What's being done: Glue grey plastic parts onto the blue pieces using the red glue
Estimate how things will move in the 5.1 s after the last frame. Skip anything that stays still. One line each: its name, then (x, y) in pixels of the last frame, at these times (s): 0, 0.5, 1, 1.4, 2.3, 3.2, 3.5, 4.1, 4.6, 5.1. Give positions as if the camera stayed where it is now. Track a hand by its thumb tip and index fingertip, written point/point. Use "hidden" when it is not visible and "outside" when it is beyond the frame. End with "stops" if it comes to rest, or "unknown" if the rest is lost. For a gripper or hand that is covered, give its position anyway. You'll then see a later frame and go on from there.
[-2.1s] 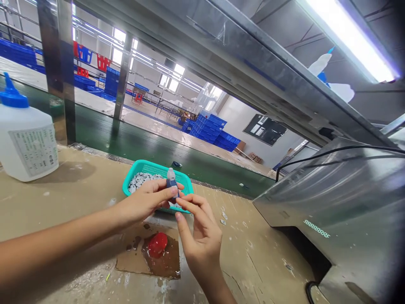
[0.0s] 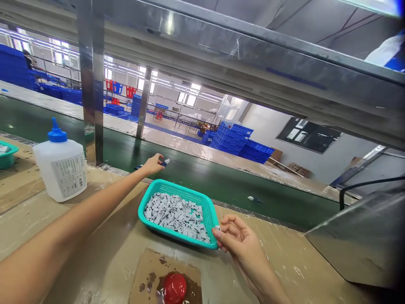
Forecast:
blue piece with grey tip: (164, 162) (183, 234) (179, 245) (162, 233) (152, 240) (157, 247) (167, 247) (156, 203) (172, 208) (174, 211)
small grey plastic part: (217, 228) (203, 237) (193, 259) outside outside outside (210, 250) (200, 203) (201, 204) (186, 211)
left hand: (168, 163)/(168, 162) (203, 241)/(199, 237) (203, 271)/(196, 249) (165, 229)/(179, 217) (184, 235)/(187, 224) (185, 237)/(188, 230) (188, 237)/(194, 233) (178, 199)/(178, 192) (181, 208)/(183, 205) (183, 218)/(178, 213)
right hand: (214, 227)/(223, 228) (202, 238)/(196, 233) (205, 266)/(196, 267) outside outside outside (216, 263)/(212, 253) (203, 207)/(203, 202) (204, 209)/(203, 204) (191, 221)/(185, 216)

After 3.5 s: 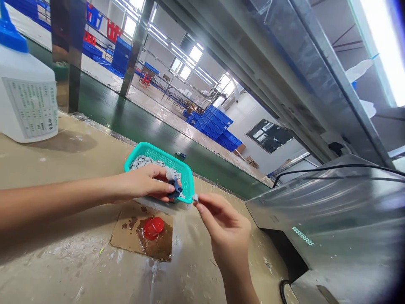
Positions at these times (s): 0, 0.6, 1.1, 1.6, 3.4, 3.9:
blue piece with grey tip: (175, 184) (162, 158) (173, 164) (174, 166) (108, 117) (108, 117)
blue piece with grey tip: (181, 155) (181, 155) (181, 155) (181, 155) (126, 131) hidden
small grey plastic part: (195, 198) (196, 162) (195, 164) (181, 168) hidden hidden
small grey plastic part: hidden hidden hidden hidden (198, 223) (177, 233)
left hand: (178, 188)/(183, 186) (174, 157)/(172, 153) (177, 164)/(178, 163) (178, 173)/(173, 168) (129, 133)/(131, 132) unknown
right hand: (198, 207)/(197, 200) (199, 165)/(198, 162) (197, 168)/(196, 163) (184, 176)/(180, 171) (196, 224)/(197, 220) (180, 236)/(176, 230)

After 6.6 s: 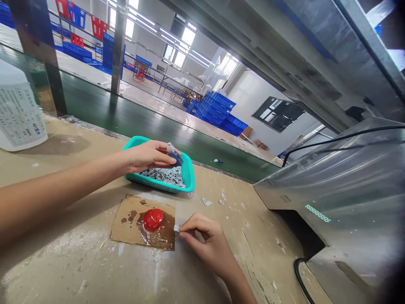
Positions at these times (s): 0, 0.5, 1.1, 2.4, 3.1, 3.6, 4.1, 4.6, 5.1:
blue piece with grey tip: (175, 155) (183, 167) (181, 165) (165, 132) (146, 123) (131, 116) stops
blue piece with grey tip: (218, 160) (218, 160) (218, 160) (218, 160) (218, 160) (191, 146) (165, 132) (159, 144) (157, 152)
small grey plastic part: (177, 228) (198, 171) (187, 173) hidden hidden hidden hidden hidden hidden
small grey plastic part: hidden hidden hidden hidden (177, 169) (185, 164) (192, 186) (162, 214) (158, 210)
left hand: (178, 162)/(181, 156) (187, 179)/(185, 174) (186, 177)/(181, 173) (170, 143)/(173, 135) (142, 128)/(139, 113) (184, 139)/(182, 138) (163, 136)/(165, 134) (163, 147)/(162, 143) (164, 150)/(159, 148)
right hand: (182, 231)/(178, 233) (201, 175)/(200, 171) (190, 178)/(187, 175) (179, 179)/(170, 181) (181, 171)/(175, 168) (182, 166)/(184, 166) (190, 188)/(189, 186) (168, 215)/(161, 212) (165, 211)/(158, 211)

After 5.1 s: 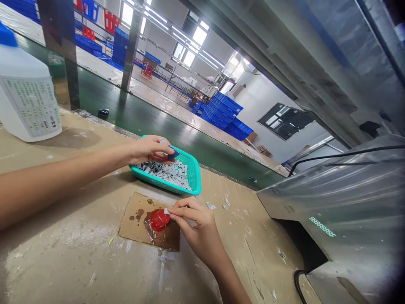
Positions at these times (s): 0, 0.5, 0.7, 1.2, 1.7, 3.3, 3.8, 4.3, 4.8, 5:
white glue bottle with blue nozzle: (28, 95) (28, 95) (28, 95) (28, 95) (28, 95) (28, 95) (87, 168) (114, 197) (118, 192) (120, 189)
blue piece with grey tip: (171, 154) (178, 149) (186, 159) (187, 162) (187, 158) (161, 130) stops
small grey plastic part: (167, 211) (170, 211) (198, 183) (191, 167) hidden hidden hidden hidden hidden hidden
left hand: (176, 152)/(170, 150) (180, 157)/(180, 151) (187, 169)/(186, 162) (187, 172)/(182, 166) (189, 166)/(184, 161) (47, 99)/outside (70, 166)/(104, 149) (104, 186)/(144, 189) (111, 183)/(149, 190) (112, 181)/(152, 189)
right hand: (173, 213)/(166, 212) (176, 212)/(168, 211) (201, 188)/(199, 183) (195, 171)/(193, 168) (195, 175)/(187, 163) (194, 177)/(194, 165) (216, 175)/(217, 165) (220, 177)/(220, 169) stops

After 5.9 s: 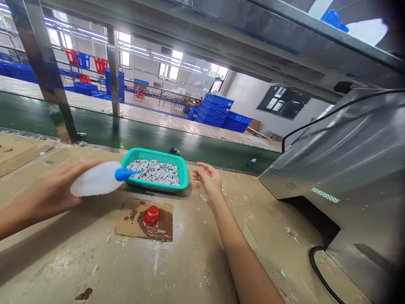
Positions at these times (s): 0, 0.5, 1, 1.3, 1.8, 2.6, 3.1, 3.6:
white glue bottle with blue nozzle: (96, 179) (47, 146) (49, 137) stops
blue piece with grey tip: (175, 151) (175, 151) (175, 151) (175, 151) (175, 151) (133, 146) (126, 133) (148, 165)
small grey plastic part: hidden hidden (166, 168) (145, 181) (143, 179) (164, 200) (156, 206) (160, 193)
left hand: (87, 183)/(100, 161) (61, 159)/(34, 130) (80, 142)/(79, 118) (145, 178)/(144, 184) (143, 183)/(143, 180) (134, 144)/(139, 143) (132, 138)/(128, 134) (151, 168)/(150, 160)
right hand: (197, 169)/(195, 164) (160, 177)/(161, 177) (166, 172)/(164, 174) (152, 182)/(146, 189) (157, 180)/(141, 180) (171, 200)/(165, 200) (164, 207)/(156, 210) (168, 196)/(160, 195)

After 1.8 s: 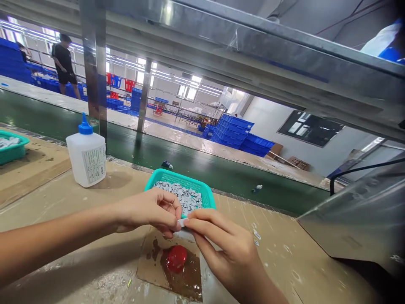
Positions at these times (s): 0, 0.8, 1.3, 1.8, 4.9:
blue piece with grey tip: (167, 165) (155, 164) (153, 154) (176, 194) (124, 149)
small grey plastic part: (182, 223) (195, 246) (185, 251) (194, 238) hidden
left hand: (181, 227)/(179, 221) (156, 164)/(161, 162) (160, 161)/(156, 156) (184, 204)/(182, 193) unknown
right hand: (197, 227)/(182, 226) (204, 248)/(197, 247) (194, 255)/(185, 258) (204, 244)/(196, 242) unknown

